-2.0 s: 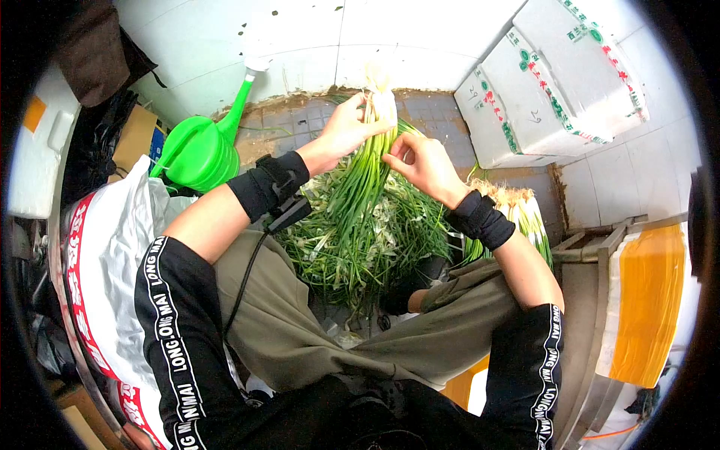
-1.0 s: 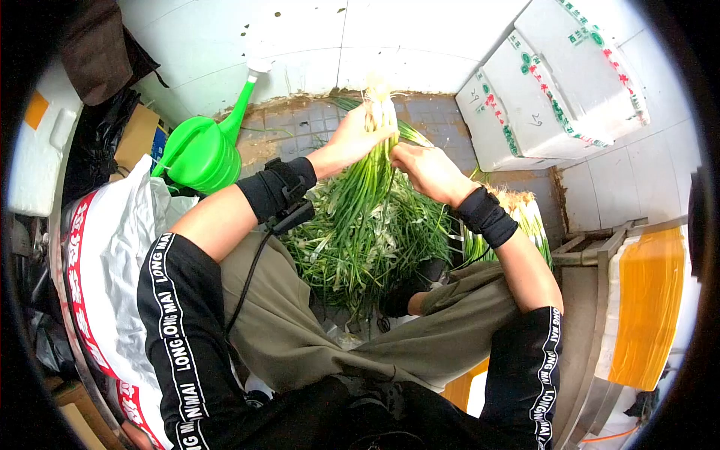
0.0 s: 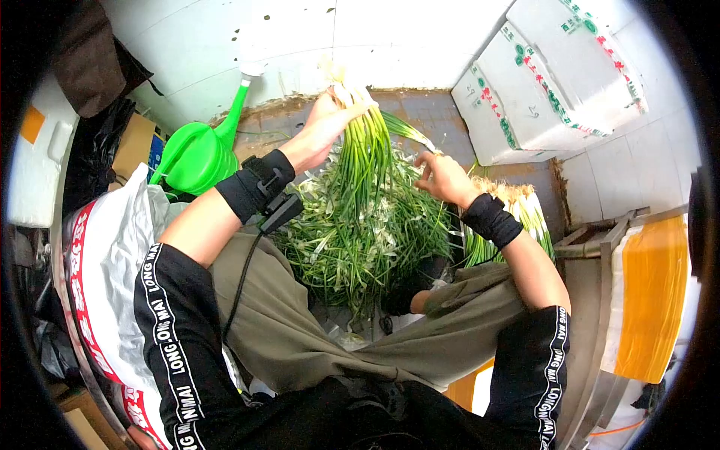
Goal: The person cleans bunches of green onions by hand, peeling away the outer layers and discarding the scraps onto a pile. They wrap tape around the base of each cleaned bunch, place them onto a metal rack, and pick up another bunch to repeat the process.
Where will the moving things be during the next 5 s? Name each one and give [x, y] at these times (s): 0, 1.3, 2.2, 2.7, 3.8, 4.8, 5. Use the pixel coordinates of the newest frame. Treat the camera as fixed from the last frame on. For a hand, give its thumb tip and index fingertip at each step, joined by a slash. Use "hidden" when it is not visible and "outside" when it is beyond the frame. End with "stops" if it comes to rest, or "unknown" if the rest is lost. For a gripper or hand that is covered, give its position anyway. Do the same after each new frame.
bunch of green onions: [364, 144] [358, 153] [356, 156] [359, 157] [371, 166] [368, 169] [366, 167]
left hand: [367, 100]/[366, 92] [374, 107]/[372, 105] [377, 113]/[377, 112] [380, 116]/[380, 114] [391, 124]/[391, 125] [396, 133]/[396, 141] [394, 129]/[391, 138]
right hand: [418, 177]/[420, 167] [382, 151]/[387, 143] [373, 159]/[377, 158] [378, 160]/[376, 156] [385, 168]/[371, 163] [441, 102]/[443, 98] [456, 109]/[456, 105]

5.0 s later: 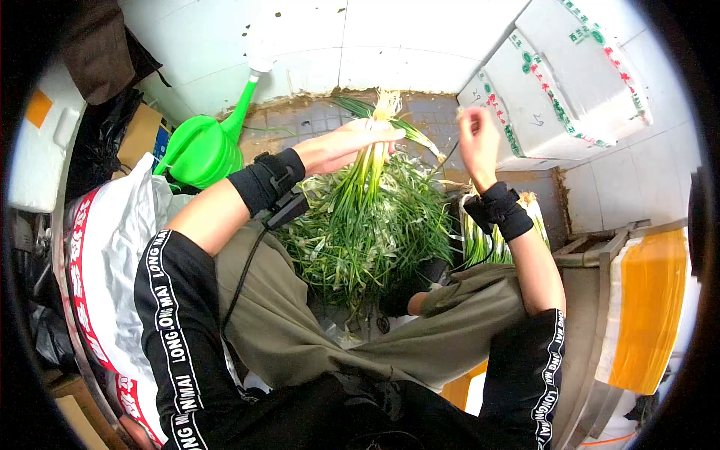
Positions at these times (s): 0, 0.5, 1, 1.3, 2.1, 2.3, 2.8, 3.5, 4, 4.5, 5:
bunch of green onions: [370, 166] [366, 164] [376, 158] [374, 158] [368, 158] [366, 160] [374, 162] [371, 158] [379, 168] [393, 171] [400, 174]
left hand: [400, 131]/[396, 140] [395, 107]/[385, 119] [385, 117]/[388, 115] [387, 116]/[388, 116] [383, 114]/[382, 110] [386, 122]/[387, 117] [394, 130]/[395, 127] [376, 111]/[379, 112] [397, 149]/[399, 128] [406, 151]/[408, 129] [415, 151]/[420, 120]
right hand: [461, 114]/[462, 110] [371, 174]/[386, 155] [397, 150]/[400, 134] [389, 162]/[396, 153] [374, 161]/[381, 156] [379, 161]/[385, 158] [417, 124]/[419, 120] [423, 152]/[429, 136] [393, 136]/[408, 126] [409, 132]/[422, 131] [423, 133]/[438, 137]

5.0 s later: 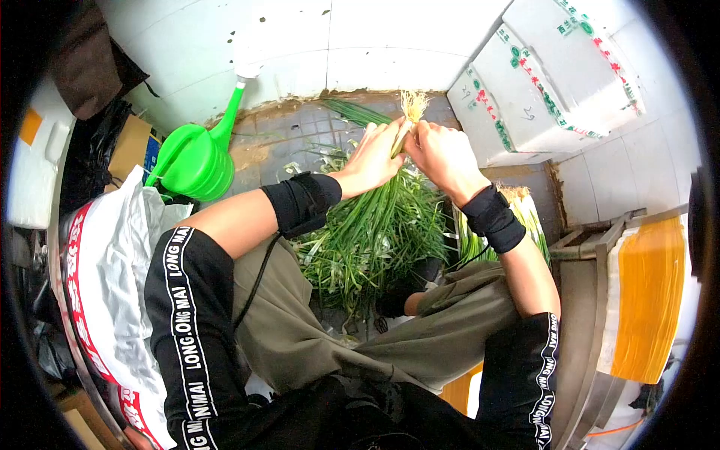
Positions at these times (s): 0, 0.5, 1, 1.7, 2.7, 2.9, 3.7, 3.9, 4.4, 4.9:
bunch of green onions: [389, 175] [378, 173] [379, 171] [375, 168] [367, 159] [367, 159] [365, 154] [371, 158] [373, 165] [375, 168]
left hand: [403, 151]/[407, 120] [399, 145]/[394, 115] [398, 148]/[396, 118] [389, 145]/[396, 125] [380, 123]/[384, 121] [379, 122]/[384, 122] [375, 131]/[385, 123] [377, 140]/[390, 130] [380, 150]/[398, 133] [379, 152]/[396, 133]
right hand: [410, 133]/[425, 137] [433, 119]/[442, 123] [407, 133]/[422, 130] [460, 106]/[461, 122] [406, 195]/[396, 177] [403, 168]/[403, 158] [394, 156]/[392, 146] [394, 147]/[391, 142] [401, 132]/[405, 119] [402, 132]/[407, 126]

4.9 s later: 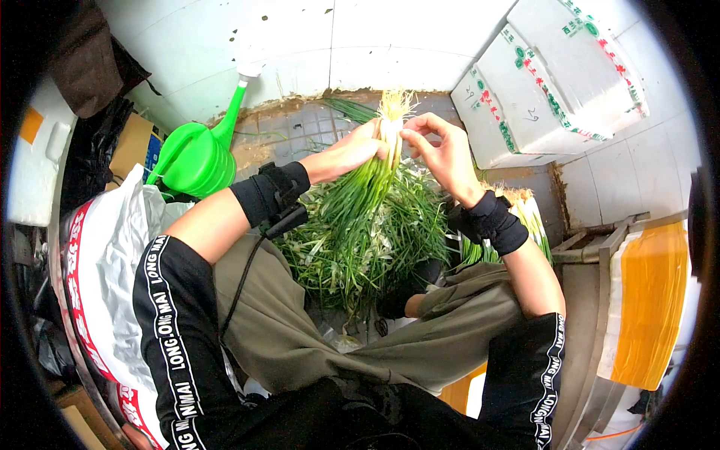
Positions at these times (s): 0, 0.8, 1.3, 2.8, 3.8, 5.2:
bunch of green onions: [377, 169] [383, 171] [379, 177] [376, 178] [360, 174] [372, 171]
left hand: [380, 152]/[399, 133] [406, 158]/[407, 120] [411, 162]/[399, 131] [400, 166]/[398, 134] [386, 157]/[381, 131] [392, 151]/[393, 130]
right hand: [404, 132]/[409, 127] [417, 122]/[426, 115] [427, 141]/[419, 125] [423, 135]/[419, 124] [408, 146]/[408, 135] [391, 147]/[402, 139]

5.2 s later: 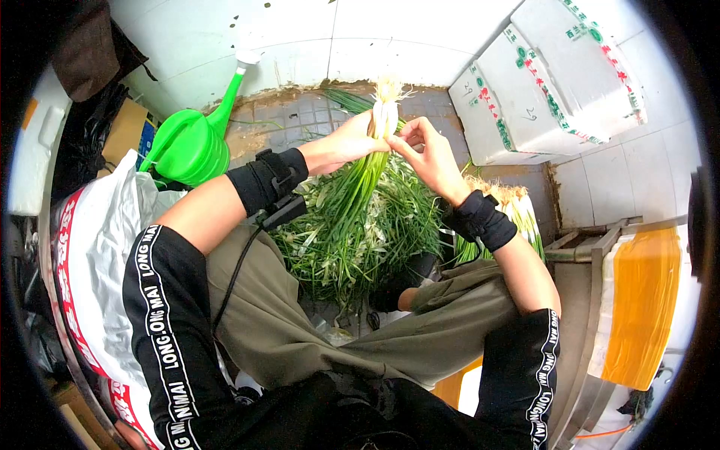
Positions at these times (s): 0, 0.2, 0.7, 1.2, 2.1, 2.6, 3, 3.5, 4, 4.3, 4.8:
bunch of green onions: [372, 162] [374, 154] [366, 147] [366, 149] [367, 155] [373, 160] [371, 163] [371, 152] [367, 155] [369, 156] [358, 130]
left hand: [394, 143]/[396, 122] [393, 126]/[395, 109] [377, 116]/[381, 102] [383, 119]/[385, 105] [389, 126]/[391, 120] [391, 142]/[396, 132] [378, 145]/[395, 127] [379, 124]/[385, 114] [383, 126]/[386, 117] [384, 126]/[387, 121] [365, 89]/[368, 86]
right hand: [393, 139]/[403, 131] [383, 159]/[393, 141] [392, 138]/[401, 124] [381, 149]/[387, 146] [400, 135]/[403, 127] [442, 110]/[449, 109] [388, 156]/[399, 148] [389, 157]/[401, 146] [386, 156]/[394, 155] [390, 152]/[392, 159] [407, 172]/[408, 180]

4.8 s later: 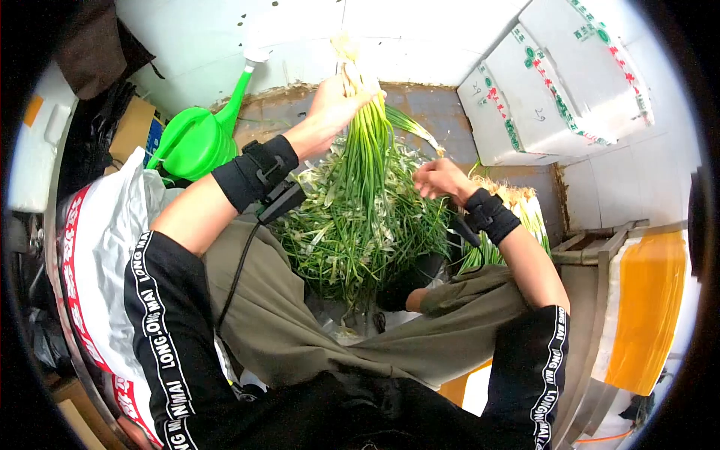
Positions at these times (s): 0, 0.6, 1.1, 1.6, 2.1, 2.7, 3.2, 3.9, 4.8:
bunch of green onions: [367, 129] [375, 138] [378, 134] [383, 135] [380, 130] [385, 140] [381, 137] [374, 139] [374, 139]
left hand: [374, 88]/[377, 85] [385, 92]/[389, 87] [384, 105]/[384, 96] [386, 107]/[393, 99] [384, 91]/[396, 96] [397, 99]/[405, 99] [387, 88]/[396, 91] [387, 95]/[388, 101] [391, 97]/[389, 98]
right hand: [415, 172]/[417, 180] [387, 147]/[390, 129] [409, 121]/[404, 116] [400, 132]/[403, 126] [397, 129]/[405, 122] [401, 128]/[407, 110] [406, 130]/[415, 125] [402, 144]/[406, 134] [398, 144]/[402, 142]

